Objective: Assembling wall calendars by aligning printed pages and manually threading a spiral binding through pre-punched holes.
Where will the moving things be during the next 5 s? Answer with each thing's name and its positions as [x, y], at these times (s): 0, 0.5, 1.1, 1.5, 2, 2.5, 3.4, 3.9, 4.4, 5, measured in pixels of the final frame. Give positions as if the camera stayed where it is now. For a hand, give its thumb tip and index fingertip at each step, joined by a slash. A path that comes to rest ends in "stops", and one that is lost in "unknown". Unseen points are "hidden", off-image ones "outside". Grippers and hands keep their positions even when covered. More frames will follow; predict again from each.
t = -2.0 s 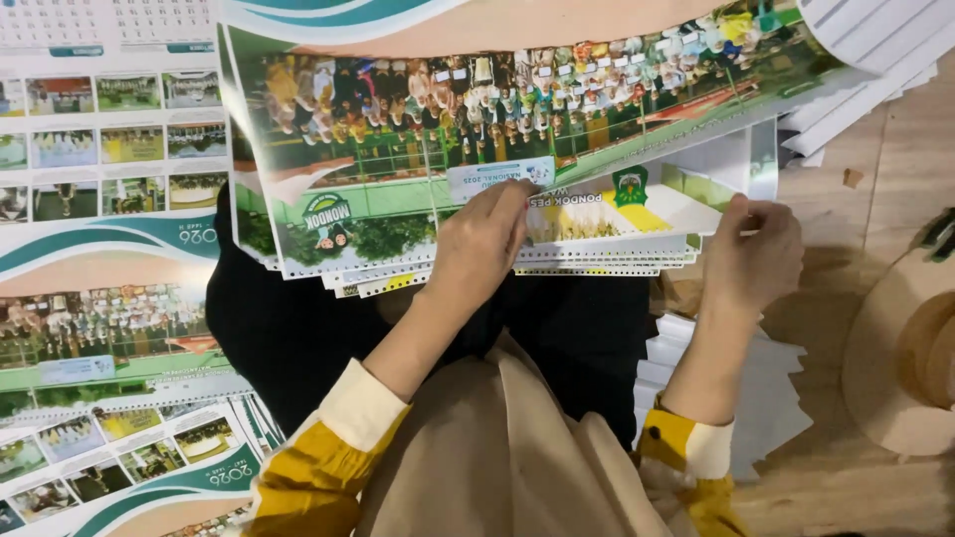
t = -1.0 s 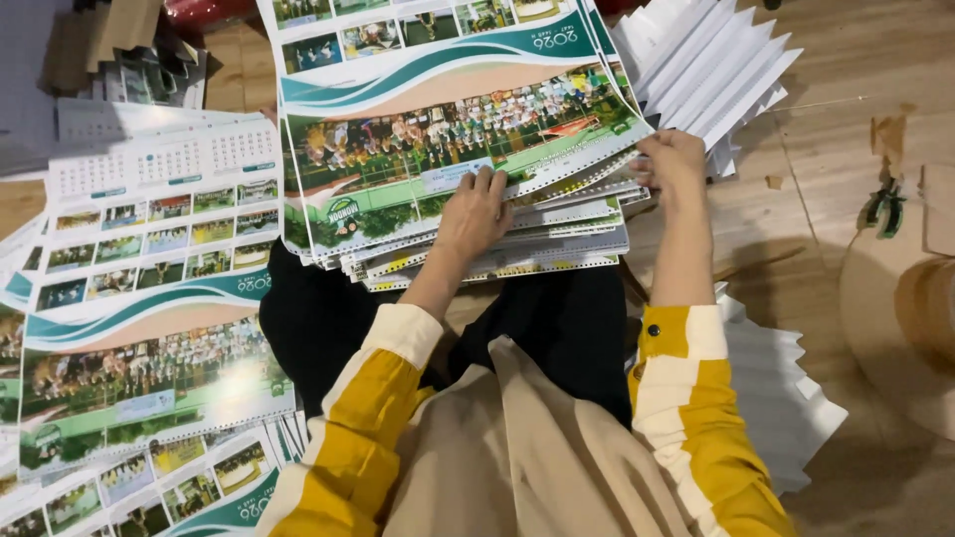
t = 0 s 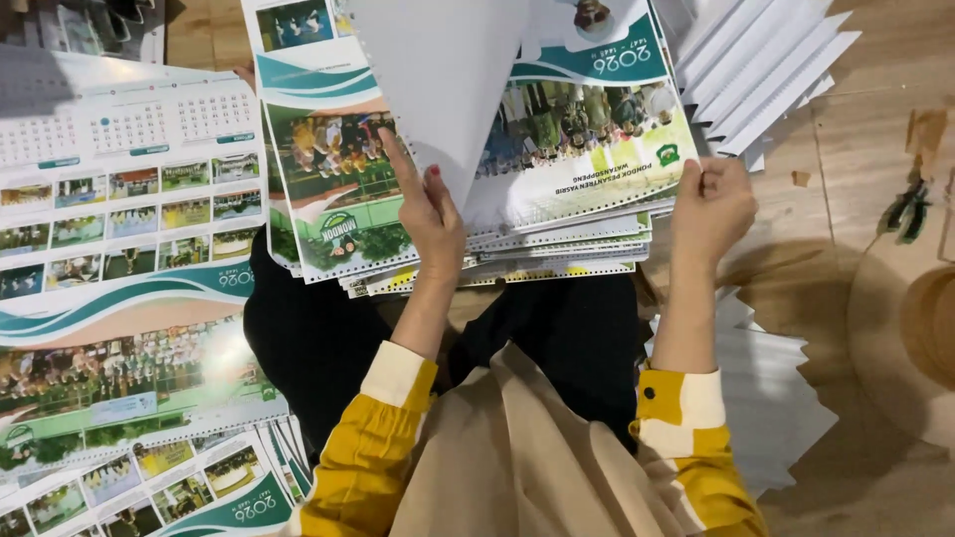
single printed calendar sheet: [403, 97] [471, 97] [461, 122] [359, 80] [464, 116] [425, 106] [468, 117] [460, 115] [326, 210] [461, 205]
set of punched calendar pages: [575, 119] [635, 154] [630, 151] [520, 116] [655, 175] [571, 141] [653, 172] [629, 154] [515, 176] [673, 217]
left hand: [427, 176]/[393, 139] [542, 220]/[550, 192] [543, 202]/[545, 186] [351, 89]/[353, 65] [547, 233]/[546, 221] [443, 139]/[451, 125] [545, 230]/[545, 208] [544, 203]/[546, 193] [484, 117]/[492, 115] [507, 357]/[488, 293]
right hand: [692, 170]/[703, 175] [621, 201]/[596, 223] [608, 204]/[592, 206] [592, 201]/[606, 198] [602, 211]/[593, 222] [669, 202]/[662, 183] [694, 176]/[704, 176] [634, 195]/[634, 183] [626, 216]/[615, 202] [671, 245]/[671, 227]

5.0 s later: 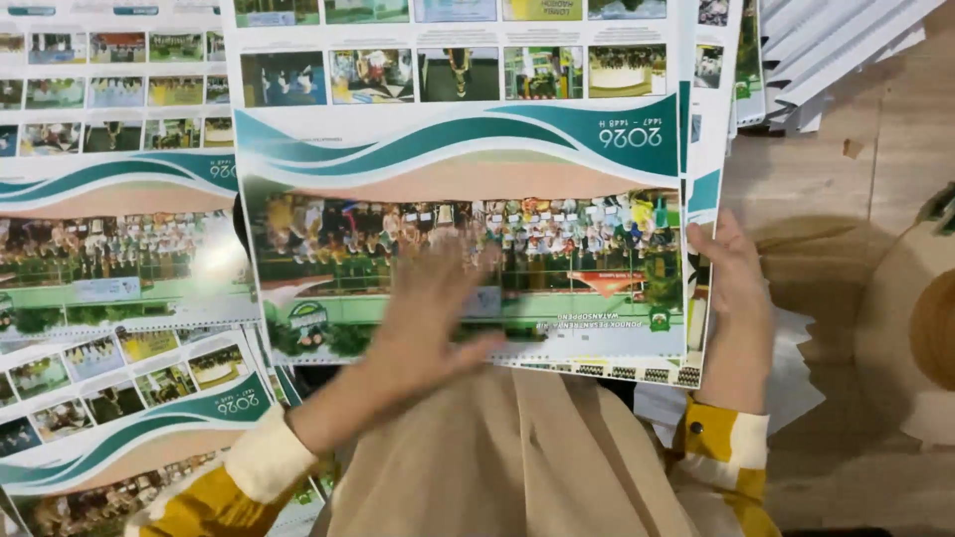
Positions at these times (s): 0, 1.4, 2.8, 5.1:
single printed calendar sheet: [460, 149] [191, 201] stops
set of punched calendar pages: [698, 194] outside [506, 123] [476, 151]
left hand: [488, 326]/[477, 254] outside [313, 136]/[279, 104] [388, 265]/[331, 238]
right hand: [688, 226]/[694, 204] [806, 88]/[903, 51] [675, 155]/[717, 119] [643, 411]/[639, 412]

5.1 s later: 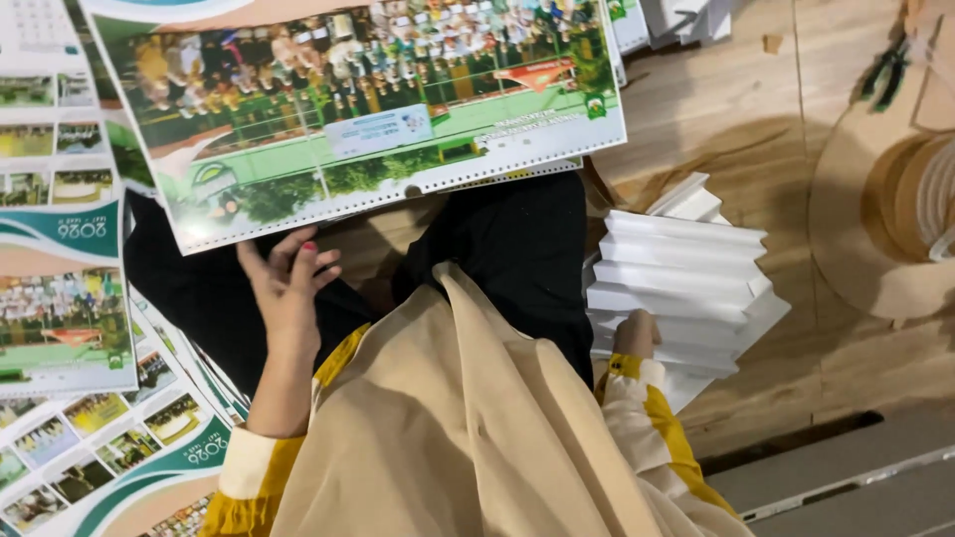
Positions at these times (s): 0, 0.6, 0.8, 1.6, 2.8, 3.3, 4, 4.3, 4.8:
set of punched calendar pages: [366, 97] [375, 83] [369, 77] [369, 77] [372, 71] [369, 71] [378, 71] stops
white wire spiral binding: hidden hidden [782, 170] [515, 201] [531, 176] stops
left hand: [306, 246]/[239, 232] [345, 245]/[290, 218] [411, 252]/[399, 218] [484, 209]/[488, 196] [476, 192]/[480, 191] [473, 187]/[477, 196] [472, 186]/[473, 197] [475, 183]/[471, 192] [470, 183]/[465, 193]
right hand: [636, 345]/[633, 347] [701, 298]/[710, 306] [737, 201]/[758, 210] [575, 199]/[584, 181] [549, 170]/[553, 181] [566, 158]/[565, 176] stops

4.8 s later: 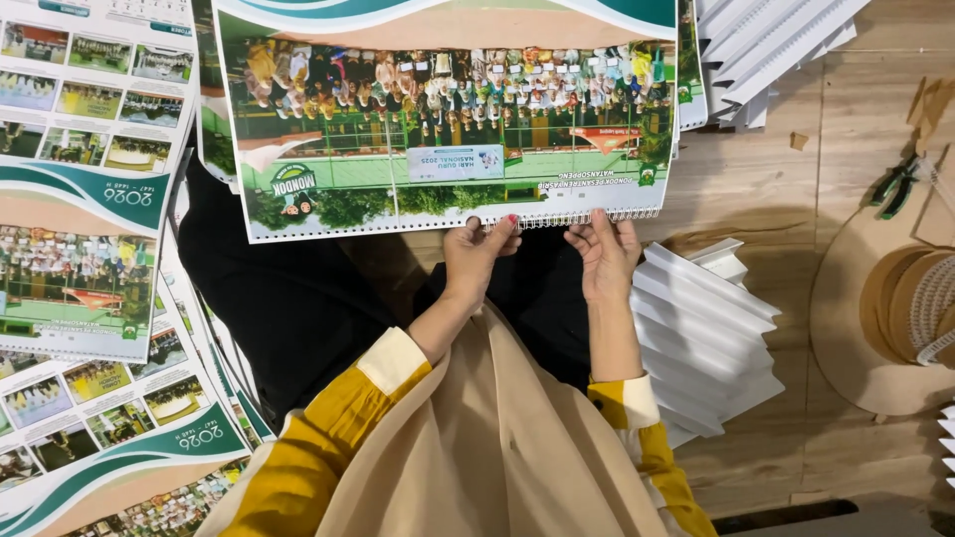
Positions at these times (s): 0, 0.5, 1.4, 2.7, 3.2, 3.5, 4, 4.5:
set of punched calendar pages: [451, 104] [448, 103] [439, 98] [532, 112] [502, 115] [517, 100] [516, 110] [520, 109]
white wire spiral binding: [575, 219] [568, 218] [563, 218] [665, 156] [670, 135] [677, 139] stops
accordion-folded white paper: [698, 331] [698, 331] [698, 331] [698, 331] [691, 337] [706, 334] [864, 266] [792, 186]
left hand: [512, 218]/[503, 225] [517, 225]/[500, 231] [513, 215]/[492, 227] [406, 199]/[403, 203] [413, 192]/[413, 202] stops
right hand: [598, 212]/[601, 221] [586, 214]/[594, 215] [617, 214]/[612, 215] [699, 250]/[700, 249] [641, 360]/[645, 387] [656, 378]/[667, 384] [843, 328]/[843, 327] [611, 301]/[627, 286]

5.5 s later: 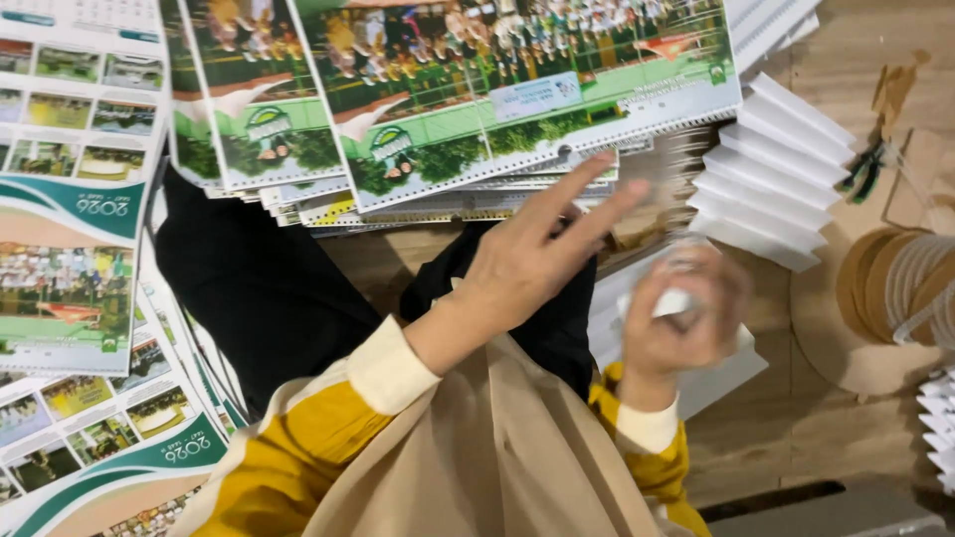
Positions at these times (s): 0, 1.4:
left hand: [587, 222]/[624, 193] [413, 245]/[419, 232]
right hand: [679, 260]/[674, 273] [495, 226]/[486, 213]

